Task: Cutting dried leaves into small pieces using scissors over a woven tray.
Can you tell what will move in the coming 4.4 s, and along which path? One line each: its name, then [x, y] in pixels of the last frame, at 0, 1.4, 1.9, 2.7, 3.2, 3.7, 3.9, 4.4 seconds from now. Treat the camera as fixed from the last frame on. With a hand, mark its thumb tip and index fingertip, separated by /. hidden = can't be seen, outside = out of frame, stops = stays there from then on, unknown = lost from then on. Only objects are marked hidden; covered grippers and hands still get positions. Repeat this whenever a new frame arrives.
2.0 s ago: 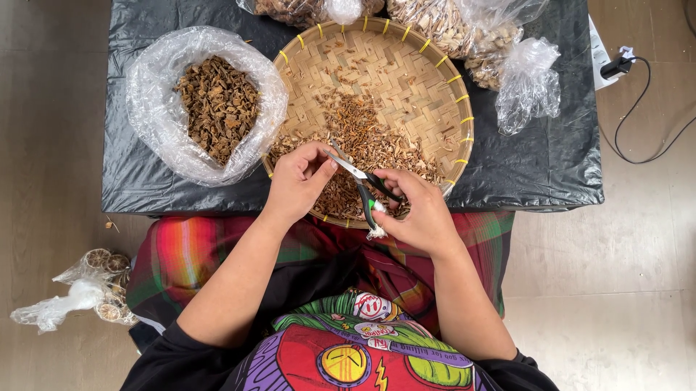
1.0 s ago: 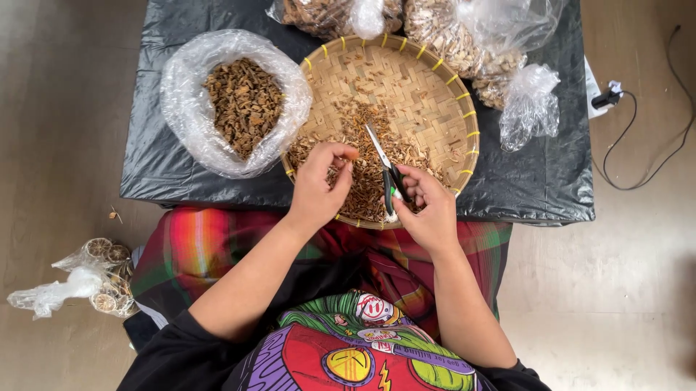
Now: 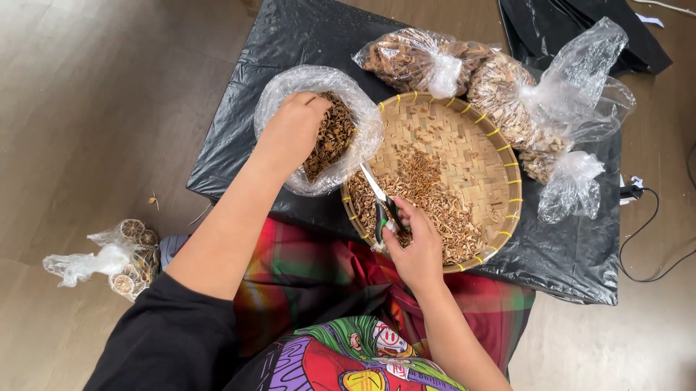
black-handled scissors with green trim: [382, 199] [403, 196] [423, 204] [426, 208] stops
small bunch of dried brown leaf pieces: hidden [377, 163] [400, 176] [412, 182] [414, 186] [417, 184] [416, 184] [412, 192]
left hand: [320, 114]/[329, 107] [375, 168]/[375, 157] [408, 183]/[403, 171] [411, 185]/[412, 184] [416, 189]/[414, 189] [416, 186]/[416, 189] [416, 187]/[416, 190] [416, 196]/[415, 200]
right hand: [385, 230]/[395, 199] [397, 224]/[415, 193] [416, 240]/[438, 207] [426, 242]/[439, 211] [423, 240]/[439, 210] [429, 237]/[441, 209] [428, 238]/[441, 210] [421, 247]/[442, 210]

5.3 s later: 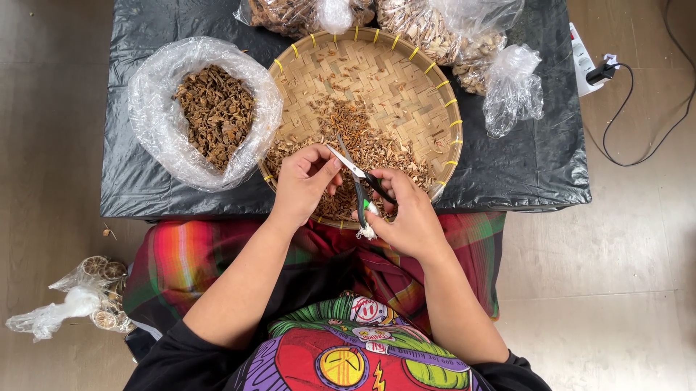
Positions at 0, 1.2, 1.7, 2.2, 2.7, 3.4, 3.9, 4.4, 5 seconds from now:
small bunch of dried brown leaf pieces: [335, 159] [332, 153] [334, 146] [328, 143] [329, 145] [332, 145] [335, 150] [332, 147] [329, 148]
left hand: [339, 157]/[341, 164] [333, 153]/[338, 159] [334, 149]/[338, 143] [328, 148]/[323, 139] [330, 149]/[327, 143] [333, 147]/[335, 151] stops
right hand: [368, 217]/[371, 175] [370, 211]/[370, 180] [374, 203]/[376, 171] [370, 210]/[372, 177] [370, 210]/[372, 176] [368, 210]/[370, 178] [371, 210]/[371, 179] [368, 209]/[369, 177] [362, 209]/[366, 174]

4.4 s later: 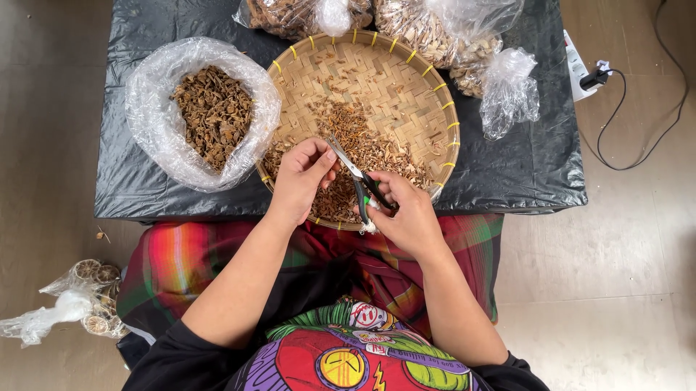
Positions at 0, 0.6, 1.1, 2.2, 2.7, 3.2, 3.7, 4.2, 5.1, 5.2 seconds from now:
left hand: [333, 151]/[335, 158] [333, 152]/[337, 157] [330, 152]/[334, 159] [326, 151]/[332, 161] [328, 153]/[335, 163] [324, 155]/[331, 131] [321, 149]/[316, 140] [329, 151]/[321, 140] [335, 155]/[336, 157] [331, 154]/[333, 155]

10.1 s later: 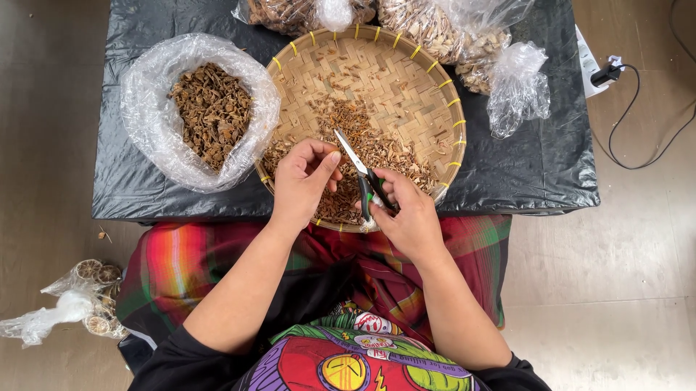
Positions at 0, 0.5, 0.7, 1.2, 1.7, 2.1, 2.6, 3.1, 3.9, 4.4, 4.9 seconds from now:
left hand: [336, 153]/[338, 156] [324, 157]/[333, 133] [327, 156]/[329, 132] [328, 154]/[323, 141] [338, 161]/[331, 150] stops

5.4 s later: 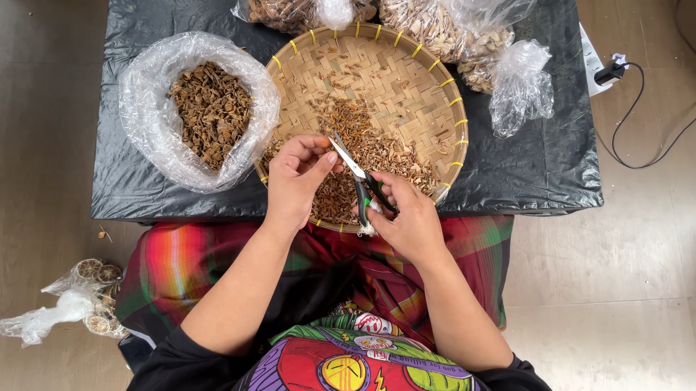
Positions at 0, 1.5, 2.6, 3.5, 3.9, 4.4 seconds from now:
black-handled scissors with green trim: [360, 175] [361, 178] [361, 178] [360, 184] [361, 189] [360, 204]
small bunch of dried brown leaf pieces: [331, 149] [331, 151] [331, 153] [331, 153] [328, 160] [325, 167]
left hand: [335, 156]/[328, 144] [334, 158]/[331, 148] [335, 159]/[330, 149] [334, 160]/[330, 151] [331, 167]/[327, 157] [328, 173]/[325, 163]
right hand: [367, 213]/[373, 177] [368, 214]/[372, 181] [370, 214]/[375, 179] [370, 219]/[370, 189] [370, 224]/[370, 194] [370, 238]/[367, 206]

